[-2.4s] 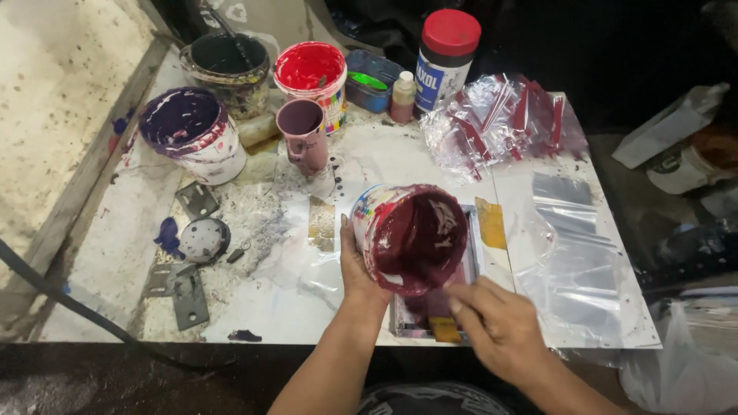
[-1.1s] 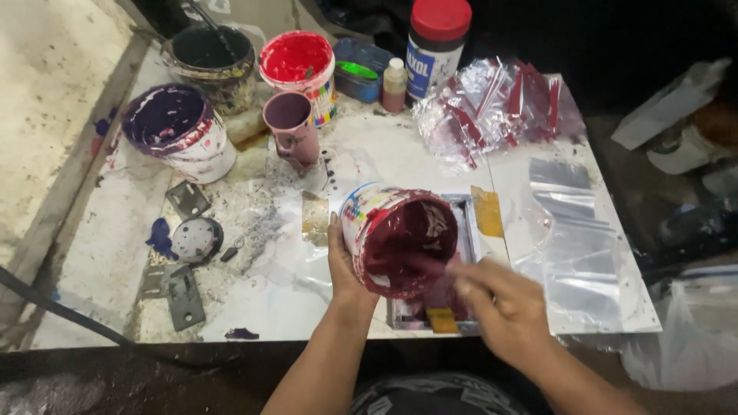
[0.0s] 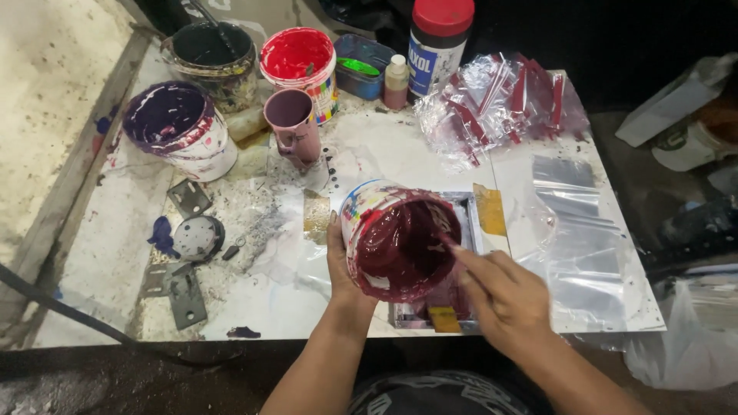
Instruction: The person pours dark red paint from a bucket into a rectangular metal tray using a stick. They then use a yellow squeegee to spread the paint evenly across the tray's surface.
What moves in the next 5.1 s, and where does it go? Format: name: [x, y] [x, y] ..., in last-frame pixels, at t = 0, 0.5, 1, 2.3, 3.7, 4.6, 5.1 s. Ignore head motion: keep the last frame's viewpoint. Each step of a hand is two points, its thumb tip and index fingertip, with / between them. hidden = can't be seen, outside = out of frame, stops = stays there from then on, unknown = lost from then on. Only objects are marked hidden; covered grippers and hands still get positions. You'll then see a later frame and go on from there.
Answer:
paint-coated stirring stick: [452, 247] [432, 284] [431, 283] [446, 259] [438, 255] [445, 255] [441, 288]
left hand: [336, 216]/[378, 205] [339, 212]/[369, 204] [337, 215]/[369, 205] [334, 217]/[371, 206] [328, 214]/[366, 201] stops
right hand: [461, 274]/[457, 251] [456, 305]/[443, 290] [471, 307]/[454, 289] [464, 289]/[456, 272] [461, 293]/[452, 270] [471, 289]/[462, 266] [459, 308]/[445, 292]

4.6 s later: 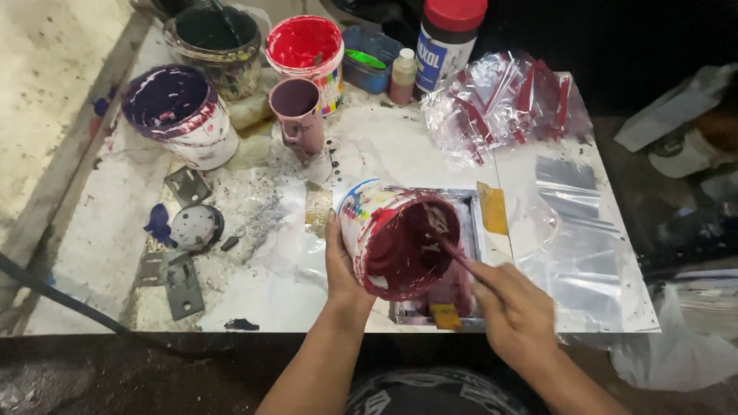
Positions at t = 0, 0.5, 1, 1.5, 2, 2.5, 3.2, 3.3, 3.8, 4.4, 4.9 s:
paint-coated stirring stick: [452, 251] [447, 284] [434, 282] [444, 285] [446, 278] [457, 258] [448, 263] [445, 278] [437, 282] [438, 283] [453, 267]
right hand: [477, 286]/[469, 263] [465, 304]/[451, 289] [476, 306]/[457, 289] [487, 307]/[470, 291] [487, 300]/[471, 287] [488, 286]/[474, 268] [477, 292]/[468, 270] [466, 299]/[456, 282] [461, 307]/[453, 293] [476, 306]/[462, 290] [477, 291]/[468, 275]

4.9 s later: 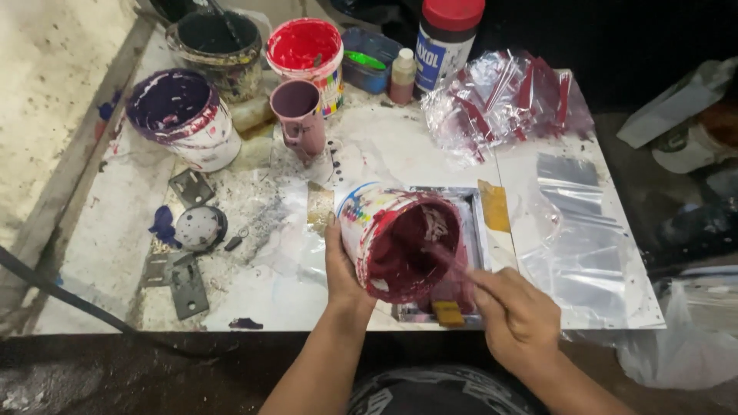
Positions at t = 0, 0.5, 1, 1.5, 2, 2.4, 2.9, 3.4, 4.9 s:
white bucket of dark red paint: [399, 242] [402, 244] [404, 243] [407, 232] [417, 224] [421, 226] [423, 224] [435, 226] [432, 231]
paint-coated stirring stick: [454, 265] [454, 259] [454, 268] [446, 270] [454, 272] [461, 265] [462, 275] [468, 274] [455, 277]
left hand: [332, 215]/[367, 203] [335, 217]/[369, 205] [337, 216]/[372, 207] [345, 206]/[378, 198] [358, 191]/[390, 188] [355, 192]/[397, 186] [359, 191]/[398, 186] [373, 187]/[409, 185] [366, 194]/[407, 193]
right hand: [478, 289]/[469, 273] [472, 288]/[465, 269] [473, 295]/[463, 276] [468, 291]/[458, 279] [477, 293]/[465, 279] [484, 289]/[475, 271] [483, 294]/[470, 278] [496, 298]/[483, 280] [477, 294]/[465, 283]

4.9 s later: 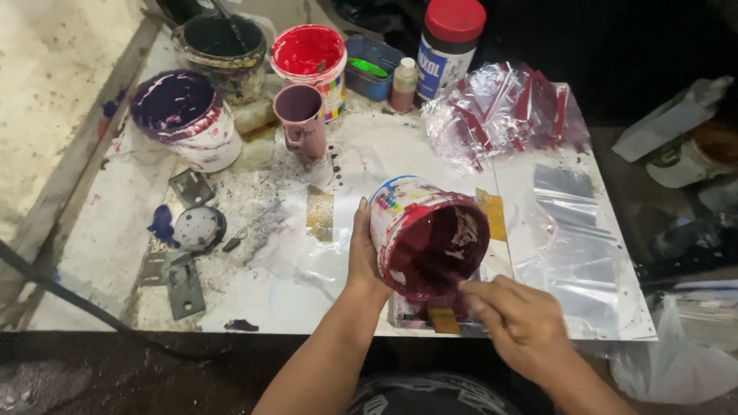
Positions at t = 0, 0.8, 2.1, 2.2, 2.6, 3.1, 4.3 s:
white bucket of dark red paint: [430, 237] [422, 236] [424, 226] stops
paint-coated stirring stick: [452, 284] [444, 275] [465, 258] [446, 269] [460, 266] [451, 248] [450, 268]
left hand: [366, 200]/[406, 199] [363, 199]/[400, 198] [368, 191]/[400, 191] [368, 191]/[396, 191] [366, 185]/[401, 184] [368, 189]/[403, 187] [365, 191]/[397, 187]
right hand: [473, 301]/[462, 290] [480, 298]/[465, 288] [480, 285]/[473, 267] [487, 294]/[470, 281] [475, 289]/[464, 271] [474, 273]/[463, 257] [489, 290]/[470, 278]

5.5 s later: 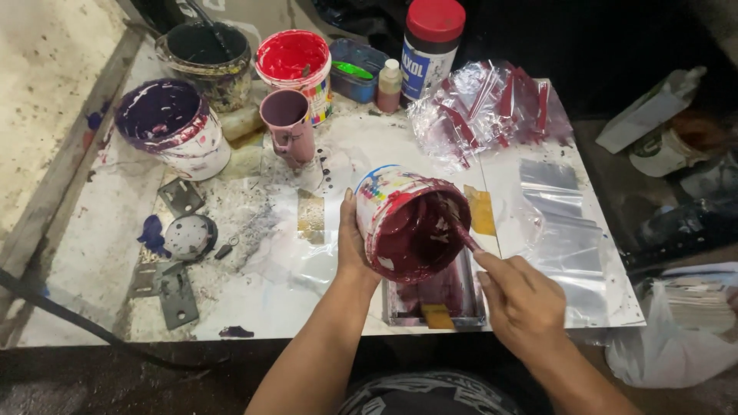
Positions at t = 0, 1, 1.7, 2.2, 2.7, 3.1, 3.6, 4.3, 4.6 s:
paint-coated stirring stick: [467, 240] [444, 269] [435, 262] [437, 264] [454, 253] [437, 245] [433, 267] [433, 268] [451, 250]
right hand: [483, 271]/[479, 257] [465, 290]/[452, 275] [469, 279]/[454, 269] [478, 287]/[461, 272] [485, 272]/[471, 261] [455, 278]/[445, 258] [467, 285]/[450, 277] [474, 289]/[455, 280] [475, 275]/[464, 259]

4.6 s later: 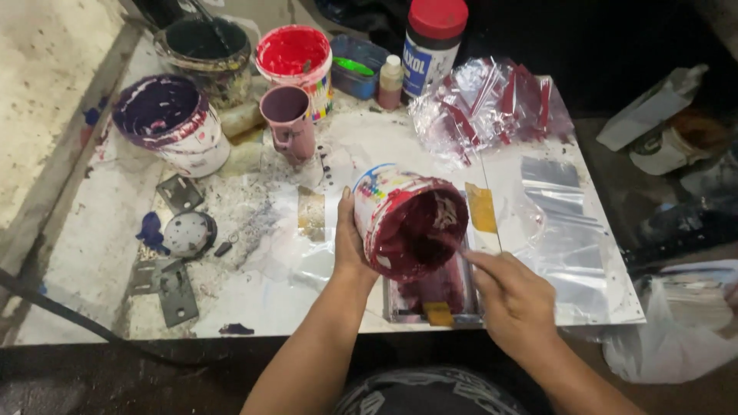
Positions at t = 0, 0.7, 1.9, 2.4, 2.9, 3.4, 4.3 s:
white bucket of dark red paint: [411, 221] [413, 223] [414, 221] [412, 224] [407, 221] [393, 203] [396, 196]
paint-coated stirring stick: [454, 247] [453, 246] [449, 258] [448, 264] [444, 257] [447, 241] [462, 229]
left hand: [350, 189]/[387, 181] [353, 190]/[391, 186] [354, 187]/[393, 185] [351, 188]/[387, 184] [348, 188]/[379, 186] [331, 178]/[368, 170] [333, 178]/[370, 164]
right hand: [478, 272]/[467, 255] [482, 271]/[466, 258] [465, 279]/[456, 265] [468, 289]/[455, 275] [471, 277]/[458, 265] [529, 246]/[495, 218] [512, 253]/[504, 244]

